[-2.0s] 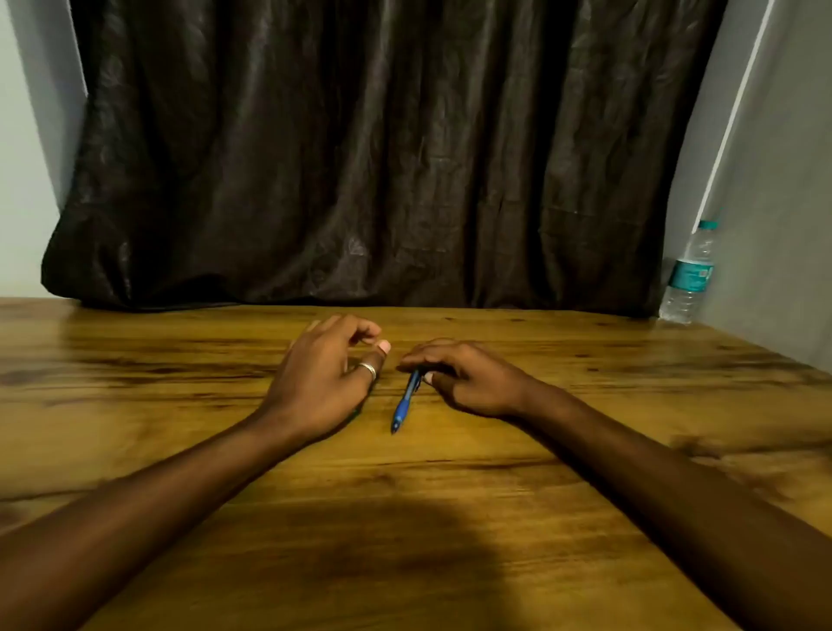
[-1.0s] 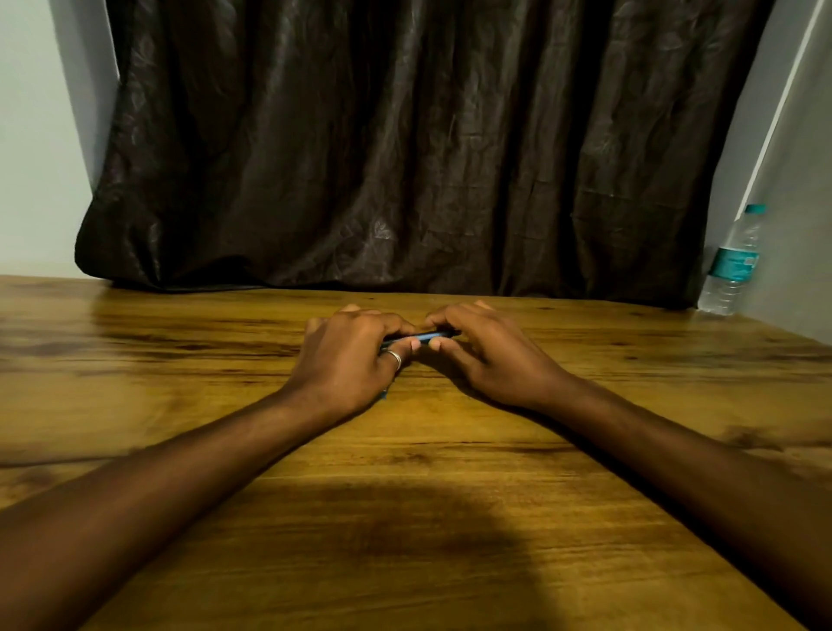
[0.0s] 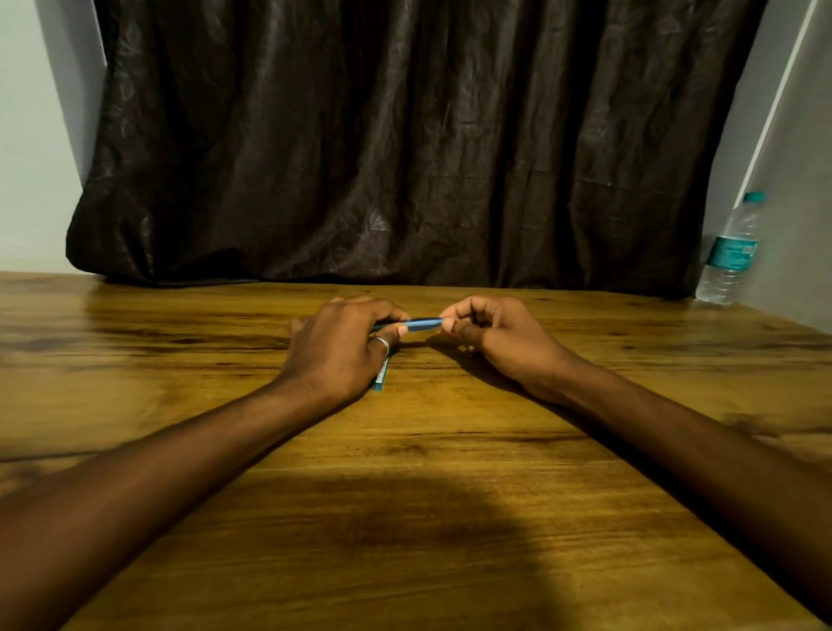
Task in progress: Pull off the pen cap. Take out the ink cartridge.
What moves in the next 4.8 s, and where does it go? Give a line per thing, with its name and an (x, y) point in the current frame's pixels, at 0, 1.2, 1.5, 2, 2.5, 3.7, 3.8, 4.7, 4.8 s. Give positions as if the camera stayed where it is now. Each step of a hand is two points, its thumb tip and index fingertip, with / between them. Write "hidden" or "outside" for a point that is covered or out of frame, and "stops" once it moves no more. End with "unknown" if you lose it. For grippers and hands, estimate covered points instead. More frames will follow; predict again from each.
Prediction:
blue mechanical pencil: (408, 325) (389, 312) (391, 313) (408, 316) (408, 318) (395, 296) (390, 289) (376, 339) (377, 337)
small dark translucent pencil cap: (446, 321) (438, 344) stops
tiny white pencil eraser: hidden (420, 305) (423, 307) (443, 313) (443, 314) (456, 358) stops
left hand: (401, 321)/(409, 312) (382, 310)/(385, 296) (385, 310)/(388, 299) (396, 313)/(403, 302) (398, 315)/(402, 306) (387, 295)/(389, 285) (383, 290)/(384, 280) (389, 350)/(367, 349) (385, 347)/(372, 345)
right hand: (444, 324)/(439, 323) (444, 347)/(426, 347) (458, 331)/(442, 319) (449, 316)/(444, 316) (449, 312)/(446, 319) (458, 332)/(458, 340) (457, 331)/(456, 338) (453, 324)/(451, 325) (454, 323)/(451, 325)

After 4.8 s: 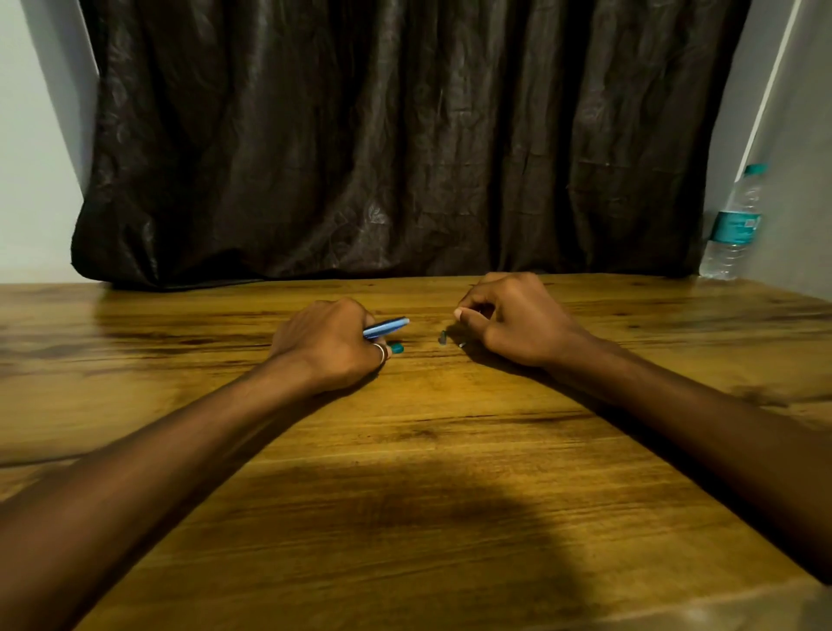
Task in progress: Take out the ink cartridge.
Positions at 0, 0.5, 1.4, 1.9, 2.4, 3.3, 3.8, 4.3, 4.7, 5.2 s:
blue mechanical pencil: (382, 328) (386, 306) (404, 298) (402, 297) (362, 280) (354, 276) (374, 287) (363, 279) stops
teal pencil lead case: (391, 349) (400, 325) (416, 318) (417, 316) (371, 296) (355, 294) (397, 305) (387, 292) stops
small teal lead case cap: (398, 347) (407, 324) (424, 316) (428, 311) (432, 312) (394, 341) stops
left hand: (391, 337)/(377, 337) (400, 315)/(389, 311) (416, 316)/(412, 303) (415, 313)/(411, 302) (371, 291)/(363, 280) (356, 287)/(347, 275) (396, 308)/(389, 301) (382, 296)/(383, 278) (369, 284)/(381, 270) (358, 286)/(377, 268)
right hand: (457, 310)/(455, 313) (452, 302)/(445, 302) (431, 311)/(425, 314) (432, 314)/(424, 314) (434, 312)/(430, 313) (395, 342)/(393, 328) (417, 305)/(406, 291) (420, 298)/(411, 287) (415, 306)/(404, 291) (409, 308)/(400, 293)

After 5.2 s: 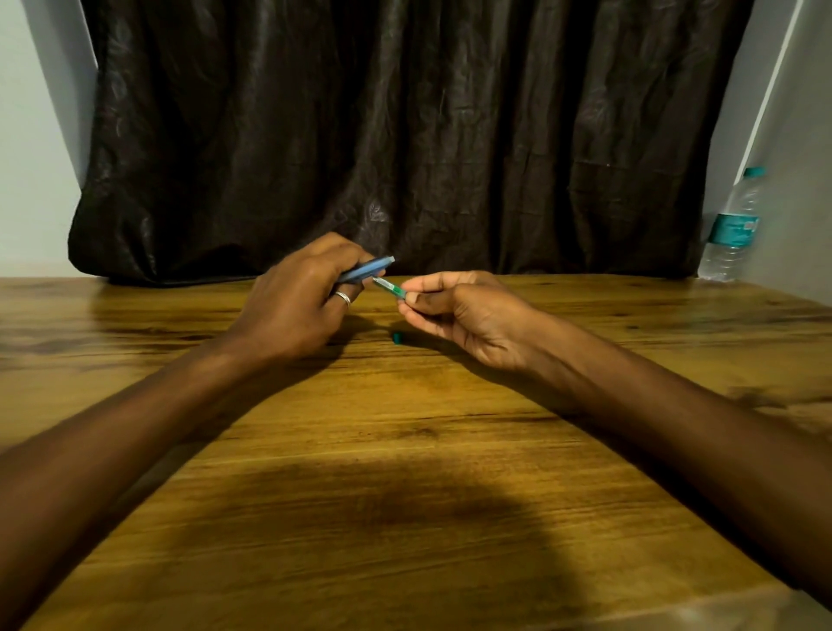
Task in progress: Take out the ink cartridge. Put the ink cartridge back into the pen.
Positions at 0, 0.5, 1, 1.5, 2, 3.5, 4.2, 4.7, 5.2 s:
blue mechanical pencil: (363, 271) (359, 268) (349, 261) (371, 311) (371, 314) (340, 339) stops
teal pencil lead case: (387, 285) (386, 282) (376, 272) (386, 334) (395, 346) (384, 344) stops
thin graphite pencil lead: hidden (410, 291) (440, 277) (428, 298) (425, 305) (423, 279) (420, 282) (410, 289) hidden
left hand: (359, 283)/(378, 265) (362, 277)/(375, 260) (355, 269)/(364, 254) (379, 320)/(383, 322) (391, 333)/(382, 319) (384, 312)/(407, 300) (387, 313)/(410, 302) (388, 311)/(411, 299) (388, 311)/(407, 307)
right hand: (410, 306)/(401, 290) (421, 296)/(414, 283) (458, 278)/(455, 262) (451, 292)/(442, 269) (450, 299)/(440, 273) (449, 266)/(450, 242) (438, 263)/(442, 245) (418, 281)/(423, 261) (405, 291)/(407, 270)

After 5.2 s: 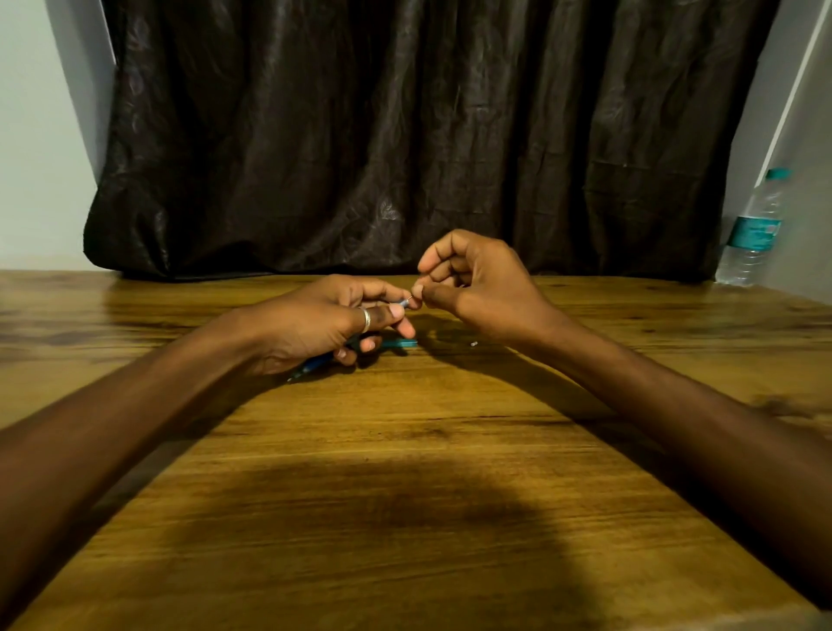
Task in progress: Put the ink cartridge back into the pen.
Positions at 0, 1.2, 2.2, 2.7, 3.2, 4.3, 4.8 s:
blue mechanical pencil: (351, 340) (362, 332) (348, 295) (362, 288) (364, 287) (367, 278) (366, 278)
teal pencil lead case: (394, 343) (395, 344) (378, 302) (396, 293) (398, 290) stops
small teal lead case cap: (409, 336) (409, 336) (420, 303) (426, 287) stops
left hand: (400, 310)/(419, 306) (383, 340)/(386, 333) (367, 299)/(365, 296) (382, 293)/(383, 287) (383, 290)/(383, 284) (384, 284)/(387, 277) (384, 283)/(387, 274)
right hand: (417, 289)/(420, 268) (435, 293)/(430, 288) (412, 334)/(400, 332) (433, 290)/(432, 277) (429, 289)/(431, 277) (435, 286)/(435, 270) (433, 292)/(431, 277)

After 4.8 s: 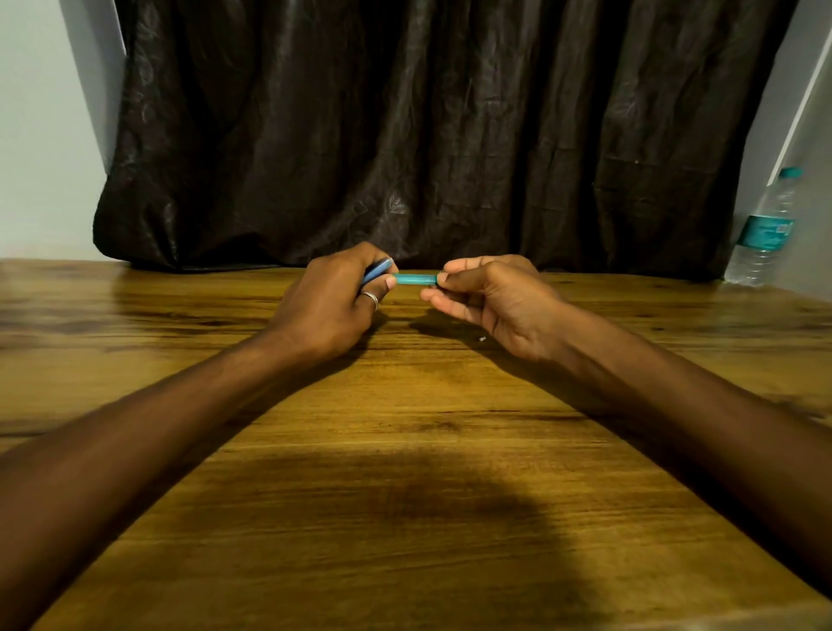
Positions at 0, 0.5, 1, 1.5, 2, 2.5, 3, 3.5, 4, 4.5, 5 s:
blue mechanical pencil: (376, 271) (377, 270) (378, 271) (380, 295) (371, 320) (371, 306) (382, 301) (414, 305) (413, 303) (412, 312) (413, 291)
tiny white pencil eraser: (482, 338) (482, 338) (482, 338) (482, 338) (482, 338) (482, 338) (484, 327) (447, 282) (439, 295) (439, 307) (436, 282)
teal pencil lead case: (411, 280) (412, 279) (412, 281) (417, 301) (410, 336) stops
small teal lead case cap: (437, 280) (438, 276) (435, 280) (438, 298) (428, 333) stops
left hand: (394, 276)/(397, 267) (395, 279)/(398, 271) (396, 279)/(399, 271) (401, 307)/(400, 297) (390, 329)/(391, 322) (396, 312)/(391, 306) (408, 312)/(402, 286) (418, 309)/(435, 289) (420, 311)/(435, 289) (419, 322)/(432, 294) (418, 300)/(422, 269)
right hand: (443, 286)/(441, 270) (441, 282)/(448, 263) (440, 281)/(439, 266) (449, 274)/(451, 270) (465, 276)/(461, 272) (491, 337)/(481, 331) (489, 324)/(482, 327) (454, 288)/(448, 281) (447, 296)/(443, 275) (448, 309)/(441, 283) (442, 279)/(449, 255)

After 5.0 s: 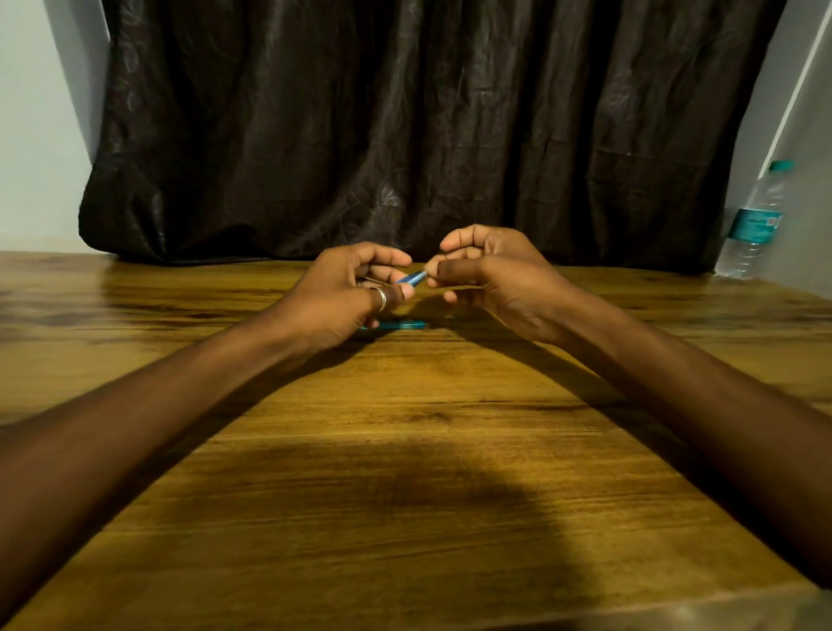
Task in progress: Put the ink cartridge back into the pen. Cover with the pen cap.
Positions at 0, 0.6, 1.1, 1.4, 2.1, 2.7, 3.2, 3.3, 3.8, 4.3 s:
blue mechanical pencil: (404, 282) (404, 285) (399, 306) (396, 312) (397, 305) (400, 298) (400, 297) (400, 297) (403, 288) (432, 291)
small dark translucent pencil cap: (454, 322) (454, 322) (454, 322) (446, 314) (428, 295) (429, 290) (426, 289) (425, 289) (440, 264) (453, 241)
tiny white pencil eraser: (428, 273) (424, 289) (422, 301) (420, 308) (420, 298) hidden hidden hidden hidden hidden
left hand: (410, 292)/(413, 260) (410, 296)/(411, 263) (402, 320)/(409, 289) (400, 325)/(410, 291) (404, 315)/(410, 285) (408, 312)/(411, 273) (408, 309)/(408, 270) (408, 308)/(408, 269) (408, 295)/(409, 261) (435, 305)/(442, 311)
right hand: (433, 270)/(440, 246) (429, 275)/(438, 255) (456, 288)/(455, 283) (448, 325)/(442, 316) (443, 302)/(432, 284) (436, 297)/(428, 278) (429, 294)/(427, 277) (428, 295)/(427, 277) (422, 282)/(416, 281) (456, 232)/(443, 239)

